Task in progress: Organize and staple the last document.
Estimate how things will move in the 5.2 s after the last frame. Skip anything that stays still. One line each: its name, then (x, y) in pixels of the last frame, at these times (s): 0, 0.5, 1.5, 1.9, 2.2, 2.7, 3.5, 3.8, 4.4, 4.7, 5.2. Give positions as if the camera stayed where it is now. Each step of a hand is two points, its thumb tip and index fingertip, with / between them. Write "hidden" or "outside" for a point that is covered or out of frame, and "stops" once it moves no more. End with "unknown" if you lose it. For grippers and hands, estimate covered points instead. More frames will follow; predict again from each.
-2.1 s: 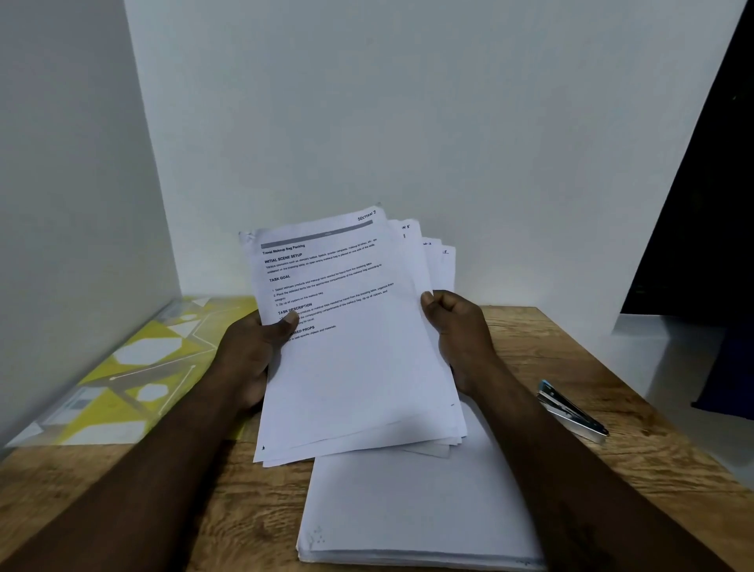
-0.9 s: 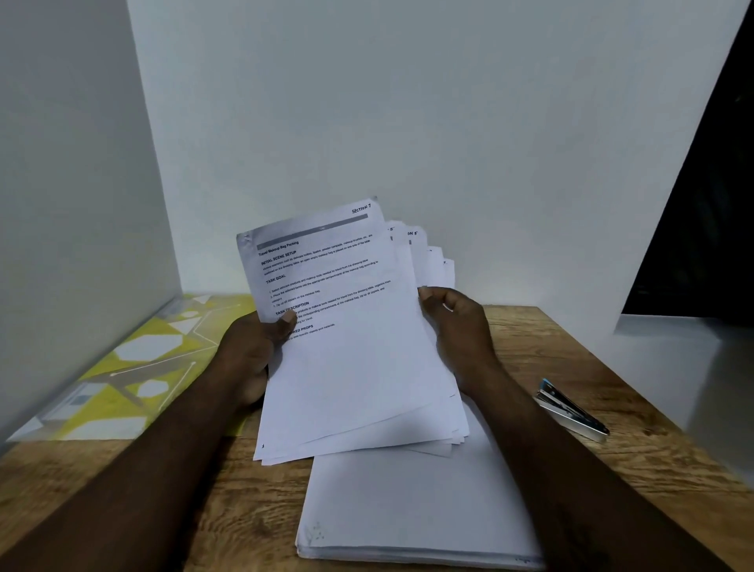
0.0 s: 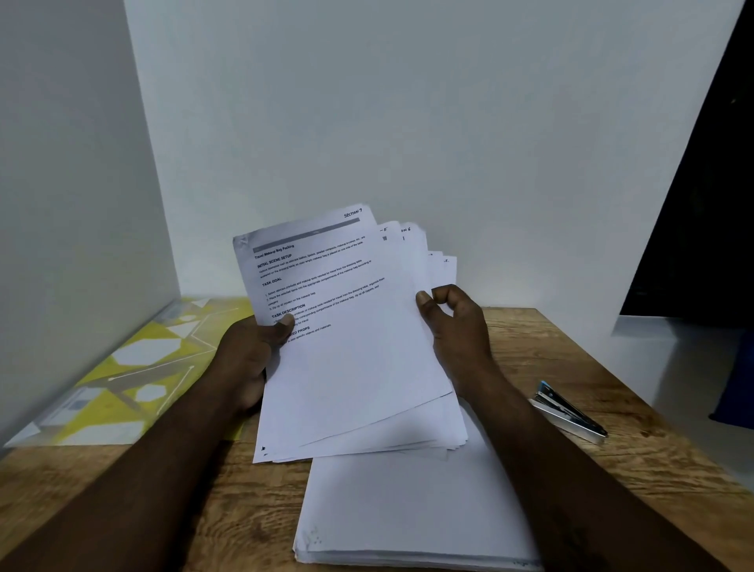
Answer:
bundle of printed sheets: (349, 335) (348, 333) (344, 341) (317, 344) (351, 338) (359, 346) (353, 345) stops
left hand: (295, 319)/(299, 313) (297, 320)/(301, 312) (305, 330)/(300, 315) (273, 324)/(266, 320) (306, 333)/(304, 324) (304, 329)/(306, 341) (310, 330)/(312, 314) (310, 330)/(313, 314) (308, 326)/(310, 308) (313, 331)/(316, 312) (314, 325)/(320, 313)
right hand: (421, 291)/(428, 307) (409, 297)/(422, 287) (498, 279)/(501, 288) (524, 267)/(521, 282) (423, 292)/(437, 313) (400, 308)/(419, 309) (425, 289)/(432, 281) (422, 289)/(438, 283) (428, 289)/(438, 279) (421, 287)/(431, 281) (396, 298)/(420, 258)

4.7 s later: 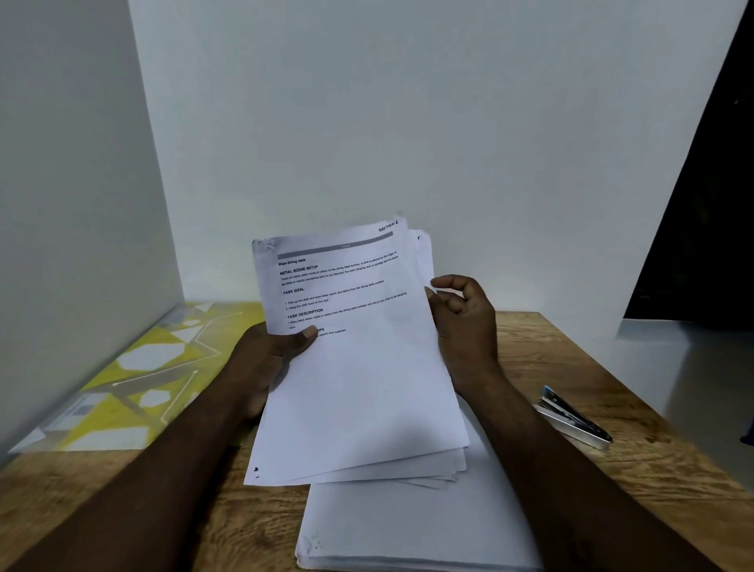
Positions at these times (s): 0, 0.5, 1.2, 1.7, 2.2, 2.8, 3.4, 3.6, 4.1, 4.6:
bundle of printed sheets: (356, 350) (353, 351) (350, 350) (346, 327) (345, 338) (345, 342) (346, 343) (347, 344) (352, 348) (335, 352)
left hand: (316, 336)/(319, 317) (317, 330)/(323, 317) (317, 330)/(319, 312) (297, 315)/(303, 294) (304, 320)/(305, 303) (305, 324)/(305, 309) (305, 321)/(303, 310) (305, 322)/(303, 310) (308, 323)/(310, 313) (303, 328)/(298, 319)
right hand: (424, 291)/(435, 285) (399, 303)/(423, 263) (413, 273)/(404, 309) (404, 326)/(423, 308) (406, 337)/(403, 318) (408, 299)/(409, 308) (413, 294)/(441, 323) (419, 295)/(440, 328) (412, 299)/(447, 325) (510, 271)/(506, 291)

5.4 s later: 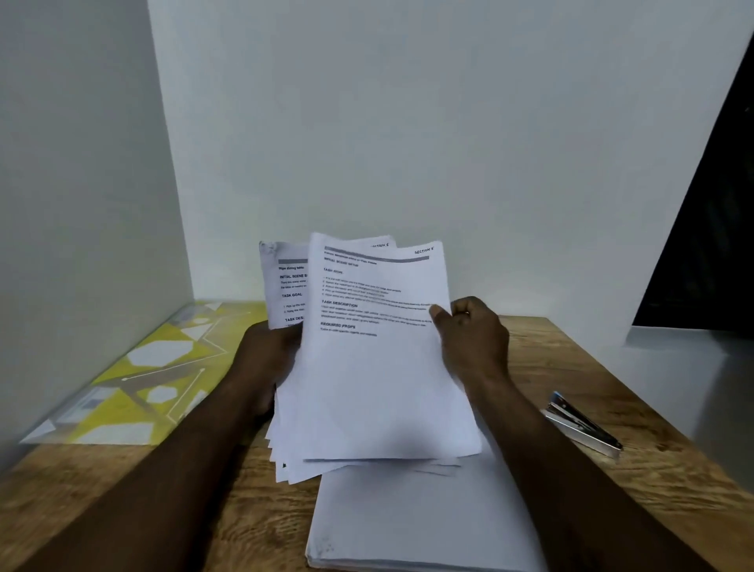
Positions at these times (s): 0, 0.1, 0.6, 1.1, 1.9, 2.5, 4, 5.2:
bundle of printed sheets: (368, 351) (367, 356) (363, 358) (365, 359) (354, 324) (350, 322) (363, 338) (363, 347)
left hand: (314, 334)/(318, 331) (312, 343)/(322, 339) (276, 282)/(326, 300) (322, 327)/(328, 317) (296, 307)/(306, 286) (293, 309)/(305, 293) (303, 313)/(308, 296) (306, 323)/(310, 305)
right hand: (435, 304)/(446, 320) (429, 307)/(443, 321) (418, 304)/(443, 316) (424, 296)/(443, 313) (415, 316)/(412, 331) (404, 335)/(390, 324) (451, 282)/(463, 261) (432, 298)/(442, 285)

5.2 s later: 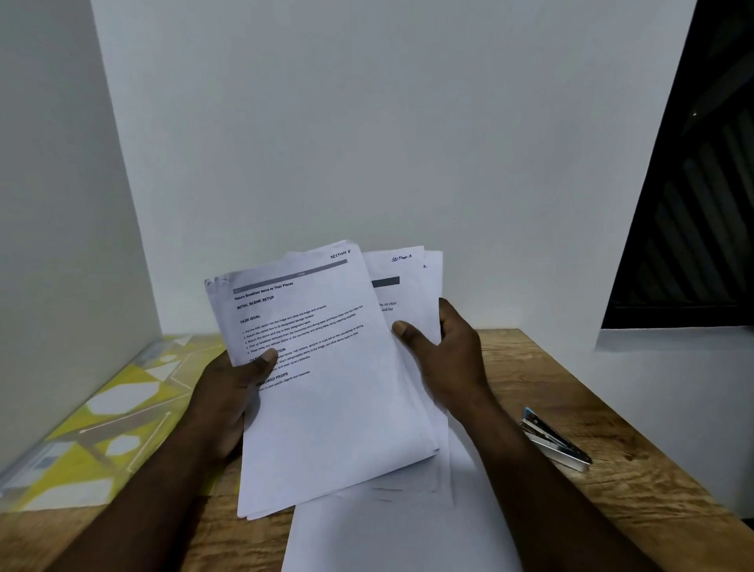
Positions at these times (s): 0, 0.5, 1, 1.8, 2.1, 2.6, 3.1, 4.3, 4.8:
bundle of printed sheets: (332, 377) (336, 378) (341, 386) (320, 411) (343, 388) (343, 384) (345, 392) (342, 388) (310, 391)
left hand: (273, 357)/(277, 337) (279, 358)/(285, 338) (286, 359)/(291, 346) (285, 379)/(290, 363) (302, 370)/(296, 356) (290, 370)/(292, 352) (296, 349)/(307, 349) (284, 364)/(288, 352) (252, 367)/(257, 365)
right hand: (397, 323)/(407, 309) (414, 323)/(441, 288) (418, 313)/(427, 328) (487, 280)/(487, 296) (401, 335)/(419, 344) (392, 343)/(390, 338) (381, 338)/(414, 348) (427, 320)/(434, 326) (522, 305)/(508, 321)

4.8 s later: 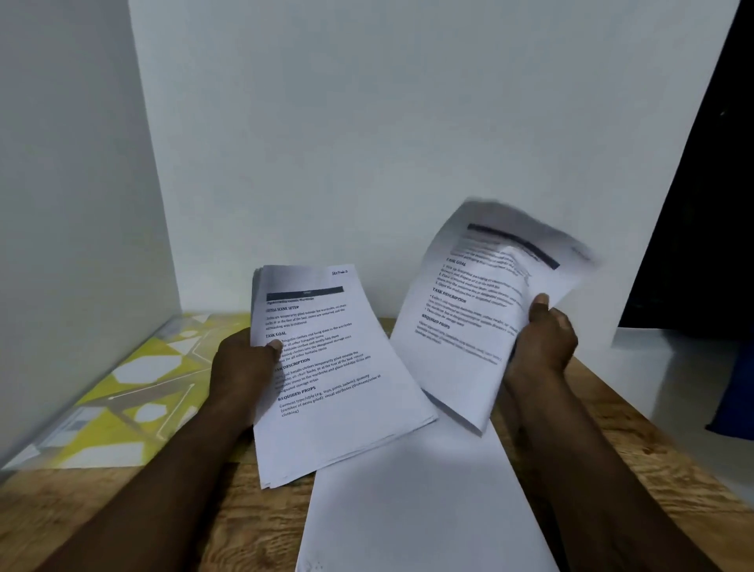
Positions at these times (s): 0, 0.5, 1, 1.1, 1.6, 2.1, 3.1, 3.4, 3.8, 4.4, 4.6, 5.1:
bundle of printed sheets: (329, 370) (307, 360) (355, 366) (364, 374) (369, 383) (368, 386) (363, 382) (361, 382) (353, 369) (311, 357) (352, 368) (364, 368)
left hand: (273, 345)/(278, 342) (243, 339)/(247, 338) (295, 339)/(296, 330) (312, 346)/(312, 336) (307, 363)/(325, 345) (294, 305)/(326, 312) (322, 337)/(325, 335) (320, 338)/(321, 333) (307, 334)/(308, 327) (266, 323)/(263, 328) (309, 330)/(306, 330) (287, 306)/(304, 343)
right hand: (545, 296)/(530, 311) (535, 289)/(507, 294) (457, 299)/(463, 319) (437, 303)/(448, 321) (420, 310)/(437, 342) (423, 313)/(438, 347) (401, 328)/(428, 348) (402, 316)/(422, 350) (408, 334)/(410, 327) (488, 295)/(482, 303) (429, 318)/(433, 337) (401, 336)/(422, 316)

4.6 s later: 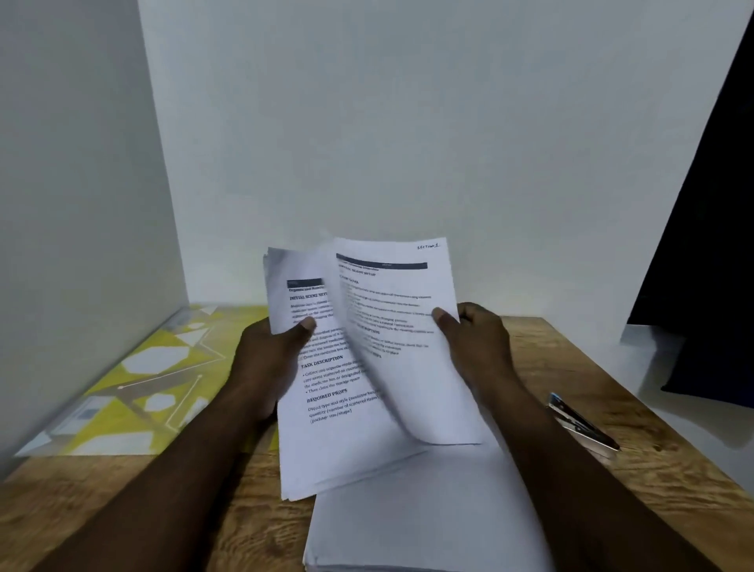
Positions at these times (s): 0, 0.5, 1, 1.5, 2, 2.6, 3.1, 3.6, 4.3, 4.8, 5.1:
bundle of printed sheets: (360, 361) (372, 361) (365, 359) (359, 323) (339, 312) (338, 329) (347, 337) (269, 324) (230, 357) (229, 353) (217, 357)
left hand: (318, 322)/(315, 322) (296, 298)/(313, 334) (318, 331)/(322, 320) (319, 316)/(319, 310) (305, 331)/(298, 319) (305, 373)/(292, 368) (300, 381)/(304, 387) (248, 387)/(258, 356) (212, 446)/(231, 453) (203, 452)/(213, 470) (207, 466)/(211, 506)
right hand: (438, 311)/(442, 331) (410, 329)/(431, 309) (404, 331)/(401, 321) (396, 320)/(401, 297) (368, 318)/(379, 293) (363, 345)/(367, 329) (368, 352)/(375, 352) (275, 394)/(274, 362) (236, 447)/(244, 417) (240, 455)/(250, 419) (231, 462)/(245, 436)

